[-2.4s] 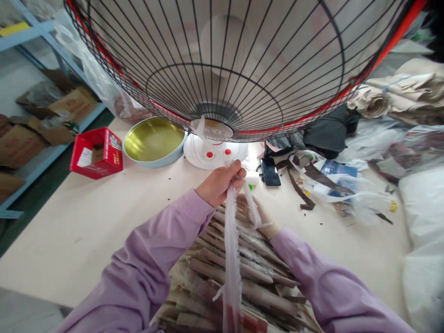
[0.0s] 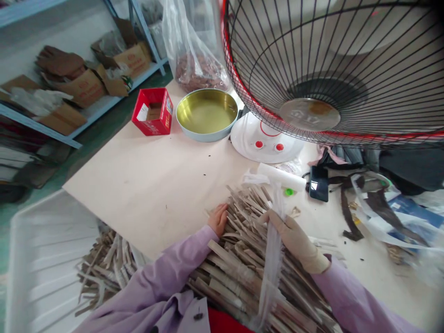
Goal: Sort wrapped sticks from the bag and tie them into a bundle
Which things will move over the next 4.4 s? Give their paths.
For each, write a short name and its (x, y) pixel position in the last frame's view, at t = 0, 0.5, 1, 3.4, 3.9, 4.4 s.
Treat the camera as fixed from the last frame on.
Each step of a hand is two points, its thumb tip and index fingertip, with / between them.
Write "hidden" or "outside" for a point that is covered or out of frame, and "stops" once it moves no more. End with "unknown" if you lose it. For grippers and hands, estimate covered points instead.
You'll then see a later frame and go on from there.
bundle of wrapped sticks: (255, 261) (256, 259) (258, 255) (302, 291) (302, 297) (290, 292)
white plastic tie strip: (273, 254) (278, 257) (281, 249) (310, 274) (304, 271) (295, 275)
left hand: (227, 214)/(229, 208) (217, 210)/(218, 211) (222, 211)/(223, 210) (308, 231)/(289, 234) (294, 256)/(292, 257) (301, 247)/(294, 230)
right hand: (269, 214)/(264, 224) (276, 217)/(270, 228) (275, 221)/(271, 231) (313, 226)/(288, 225) (305, 251)/(291, 241) (293, 231)/(282, 226)

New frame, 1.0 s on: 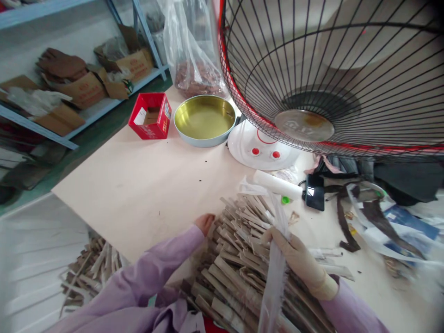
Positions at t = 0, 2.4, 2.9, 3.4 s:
bundle of wrapped sticks: (253, 268) (298, 313) (299, 320) (286, 313)
white plastic tie strip: (277, 264) (307, 293) (300, 289) (291, 293)
left hand: (218, 219)/(219, 217) (304, 246)/(285, 248) (291, 273)/(288, 273) (298, 262)/(291, 243)
right hand: (271, 232)/(267, 242) (310, 240)/(285, 238) (302, 267)/(287, 255) (289, 244)/(278, 238)

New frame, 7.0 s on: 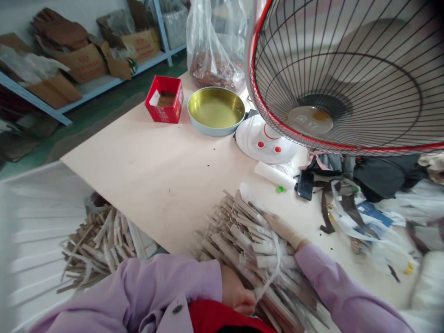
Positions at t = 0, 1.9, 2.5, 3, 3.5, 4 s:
bundle of wrapped sticks: (258, 259) (263, 276) (261, 266) (258, 274) (261, 293) (269, 280)
white plastic tie strip: (275, 259) (274, 256) (265, 260) (255, 268) (257, 287) (270, 282)
left hand: (250, 314)/(242, 310) (238, 291)/(235, 305) (238, 289)/(235, 305) (240, 288)/(236, 302) (238, 290)/(236, 304) (244, 302)/(236, 311)
right hand: (264, 213)/(260, 215) (305, 208)/(293, 206) (328, 288)/(304, 255) unknown

